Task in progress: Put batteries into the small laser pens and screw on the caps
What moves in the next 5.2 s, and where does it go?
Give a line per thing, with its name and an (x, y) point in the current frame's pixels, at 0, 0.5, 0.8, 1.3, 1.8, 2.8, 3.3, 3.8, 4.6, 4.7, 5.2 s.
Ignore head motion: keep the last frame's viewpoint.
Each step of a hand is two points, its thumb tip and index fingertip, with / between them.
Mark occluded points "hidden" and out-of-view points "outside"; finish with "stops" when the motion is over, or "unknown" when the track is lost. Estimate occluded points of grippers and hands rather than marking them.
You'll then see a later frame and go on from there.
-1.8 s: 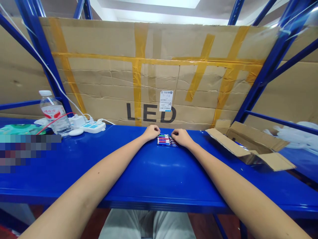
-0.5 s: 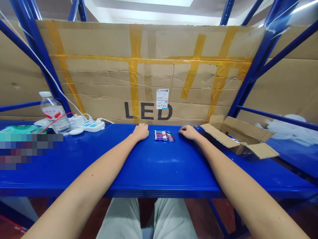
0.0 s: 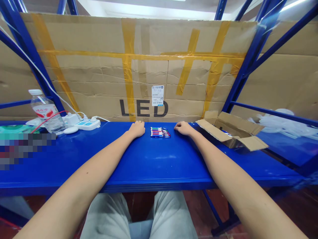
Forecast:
blue laser pen cap: (167, 137) (167, 137) (167, 137) (166, 134) (166, 134) (166, 133) (165, 132) stops
left hand: (144, 127)/(144, 125) (144, 127)/(144, 125) (144, 124)/(144, 124) (160, 136)/(160, 136) (162, 140)/(161, 139) (164, 135)/(165, 132) (163, 134)/(161, 134) (158, 139)/(159, 142) (161, 137)/(159, 138) (160, 138)/(160, 139) (159, 143)/(157, 143)
right hand: (176, 129)/(174, 130) (175, 129)/(174, 130) (175, 128)/(174, 129) (169, 135)/(168, 137) (168, 141)/(167, 139) (164, 139)/(163, 134) (164, 138)/(163, 135) (167, 135)/(166, 134) (164, 139)/(167, 140) (164, 140)/(165, 141) (162, 143)/(164, 143)

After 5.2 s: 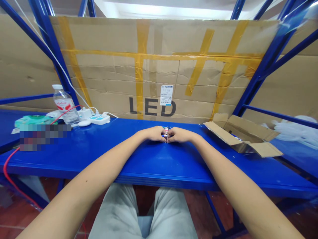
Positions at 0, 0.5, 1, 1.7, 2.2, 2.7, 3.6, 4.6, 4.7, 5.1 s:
blue laser pen barrel: (162, 134) hidden hidden hidden (151, 141) (152, 142) (157, 148) stops
blue laser pen cap: (169, 131) (169, 132) (170, 132) (172, 131) (172, 132) (172, 132) (172, 132) (171, 129) (171, 129) (167, 125)
left hand: (165, 141)/(163, 141) (164, 144)/(163, 143) (164, 144)/(162, 143) (163, 136)/(160, 137) (158, 139)/(157, 139) (153, 139)/(154, 139) (158, 144)/(159, 143) (171, 133)/(171, 128) (172, 133)/(172, 130) (166, 126)/(166, 126)
right hand: (168, 142)/(170, 143) (167, 145)/(170, 144) (167, 145)/(169, 145) (170, 137)/(171, 137) (172, 139)/(175, 140) (170, 138)/(175, 139) (170, 138)/(175, 139) (175, 134)/(168, 126) (175, 135)/(168, 126) (168, 130)/(163, 127)

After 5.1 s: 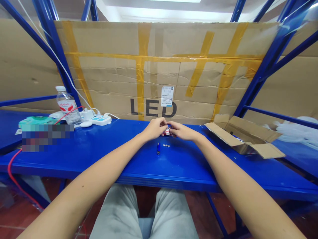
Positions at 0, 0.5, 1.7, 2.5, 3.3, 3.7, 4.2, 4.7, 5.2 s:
blue laser pen cap: (168, 125) (168, 125) (178, 147) stops
left hand: (167, 127)/(167, 127) (166, 127)/(167, 127) (157, 141)/(158, 143) (160, 133)/(160, 135) (168, 137)/(165, 137) (170, 131)/(172, 131) (169, 132)/(166, 135) (164, 139)/(164, 141) (165, 136)/(163, 137)
right hand: (168, 130)/(164, 128) (167, 128)/(165, 127) (176, 148)/(178, 145) (176, 148)/(179, 146) (172, 136)/(170, 135) (170, 132)/(173, 133) (169, 133)/(172, 134) (174, 138)/(175, 138) (172, 133)/(173, 132)

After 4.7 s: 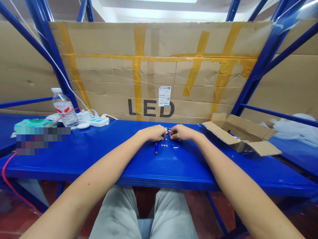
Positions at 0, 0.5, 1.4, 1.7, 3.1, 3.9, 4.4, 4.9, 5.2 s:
red laser pen barrel: (163, 135) (162, 132) hidden hidden (143, 137) (151, 148) stops
left hand: (162, 139)/(163, 141) (163, 136)/(161, 137) (164, 142)/(164, 143) (163, 143)/(163, 144) (147, 135)/(147, 135) (152, 144)/(153, 143) (156, 147)/(155, 144) stops
right hand: (172, 138)/(173, 138) (170, 133)/(171, 132) (167, 137)/(168, 136) (167, 137)/(168, 136) (170, 135)/(171, 133) stops

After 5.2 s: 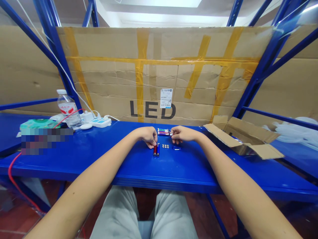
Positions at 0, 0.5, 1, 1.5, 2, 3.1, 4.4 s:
red laser pen cap: (172, 133) (169, 132) (164, 126) (165, 128) (171, 132) (176, 145) (176, 146)
left hand: (156, 148)/(157, 143) (168, 133)/(170, 133) (163, 128)/(162, 128) (164, 129)/(163, 129) (162, 130)/(162, 128) (153, 136)/(154, 136) (154, 142)/(154, 144)
right hand: (171, 139)/(173, 137) (166, 135)/(169, 135) (163, 131)/(159, 128) (165, 131)/(163, 131) (171, 134)/(168, 133) (177, 144)/(174, 143) (175, 140)/(174, 139)

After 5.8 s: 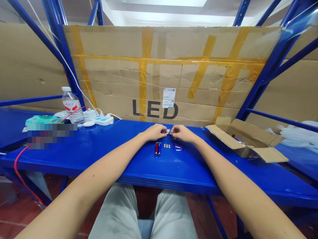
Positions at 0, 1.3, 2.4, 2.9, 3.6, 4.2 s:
purple laser pen barrel: (165, 131) (161, 131) (164, 135) (164, 135) (152, 139) (151, 139)
left hand: (166, 135)/(167, 135) (160, 134)/(162, 135) (168, 142)/(164, 141) (168, 143)/(165, 142) (156, 142)/(155, 143) (157, 143)/(156, 143)

